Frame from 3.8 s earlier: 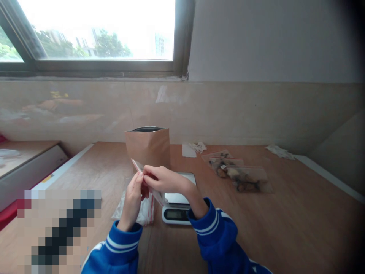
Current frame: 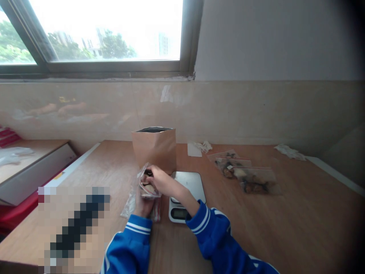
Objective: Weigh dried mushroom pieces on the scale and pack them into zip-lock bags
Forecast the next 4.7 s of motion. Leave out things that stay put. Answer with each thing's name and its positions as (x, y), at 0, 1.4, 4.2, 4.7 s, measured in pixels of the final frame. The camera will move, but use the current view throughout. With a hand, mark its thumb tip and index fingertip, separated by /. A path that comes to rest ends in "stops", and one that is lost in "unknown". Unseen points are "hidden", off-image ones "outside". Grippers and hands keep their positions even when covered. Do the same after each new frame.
handful of dried mushroom pieces: (148, 174) (152, 131) hidden hidden
right hand: (147, 178)/(144, 172) (155, 131)/(151, 128) (152, 199)/(157, 195) (153, 189)/(153, 187)

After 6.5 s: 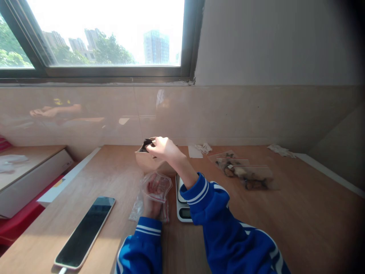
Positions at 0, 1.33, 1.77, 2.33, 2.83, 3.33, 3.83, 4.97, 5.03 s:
clear zip-lock bag: (156, 187) (156, 188) (168, 193) (163, 190) (152, 193) (149, 195) (145, 196) stops
clear zip-lock bag: (258, 178) (258, 178) (258, 178) (258, 178) (259, 177) (260, 186) (231, 238) (183, 238) (184, 240)
brown paper pouch: (153, 159) (156, 151) stops
left hand: (152, 181)/(152, 179) (150, 179)/(157, 176) (165, 182)/(164, 177) (152, 182)/(157, 181) (144, 180)/(143, 178) (161, 205)/(161, 194) (198, 226)/(194, 206) (190, 228)/(186, 235) (190, 226)/(185, 236)
right hand: (151, 147)/(151, 151) (160, 158)/(156, 146) (177, 175)/(178, 172) (177, 203)/(174, 199) (241, 183)/(251, 175) (255, 187)/(257, 180) (262, 221)/(252, 218) (189, 230)/(189, 241) (189, 228)/(190, 239)

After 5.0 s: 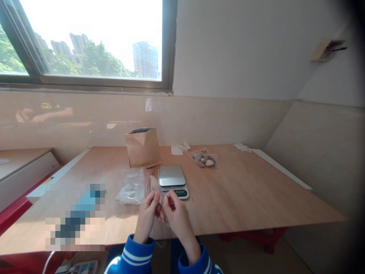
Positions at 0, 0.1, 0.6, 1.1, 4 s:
clear zip-lock bag: (157, 195) (158, 196) (172, 197) (166, 194) (143, 171)
left hand: (164, 194)/(163, 203) (164, 193)/(162, 204) (153, 191)/(153, 202) (161, 190)/(170, 187) (139, 171)/(142, 166)
right hand: (164, 198)/(165, 206) (165, 197)/(165, 205) (192, 188)/(189, 196) (182, 188)/(180, 191) (152, 150)/(150, 144)

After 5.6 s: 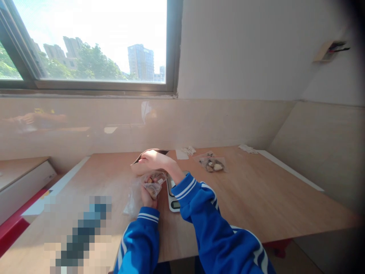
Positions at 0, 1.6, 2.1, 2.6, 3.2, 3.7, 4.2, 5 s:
clear zip-lock bag: (154, 183) (154, 186) (155, 186) (155, 185) (155, 184) (160, 186) (162, 185) (154, 181)
brown paper pouch: (145, 165) (149, 155) (149, 155) (149, 155) (149, 155) (147, 161) (149, 154) (149, 154)
handful of dried mushroom pieces: (153, 181) (152, 187) (154, 188) (156, 174) (153, 136) hidden hidden hidden
right hand: (136, 155)/(139, 158) (155, 198)/(155, 193) (155, 198)/(152, 192) (156, 179)/(157, 172) (152, 138)/(151, 132) (145, 141)/(144, 142) (164, 172)/(167, 171) (170, 188)/(166, 183)

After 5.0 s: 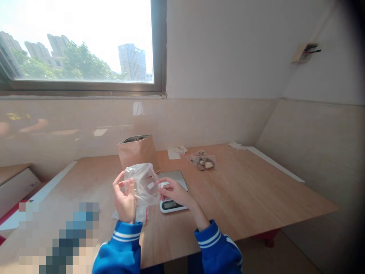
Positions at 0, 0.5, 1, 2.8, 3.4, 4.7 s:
clear zip-lock bag: (141, 185) (137, 197) (136, 196) (134, 207) stops
clear zip-lock bag: (204, 163) (204, 163) (206, 162) (186, 193) (175, 202) (169, 198)
left hand: (134, 182)/(123, 174) (137, 192)/(126, 185) (145, 200)/(145, 189) (184, 210)/(182, 206) unknown
right hand: (159, 190)/(156, 186) (201, 172)/(202, 163) (203, 170)/(202, 169) (182, 197)/(182, 205) (172, 204)/(171, 213) (187, 193)/(188, 195)

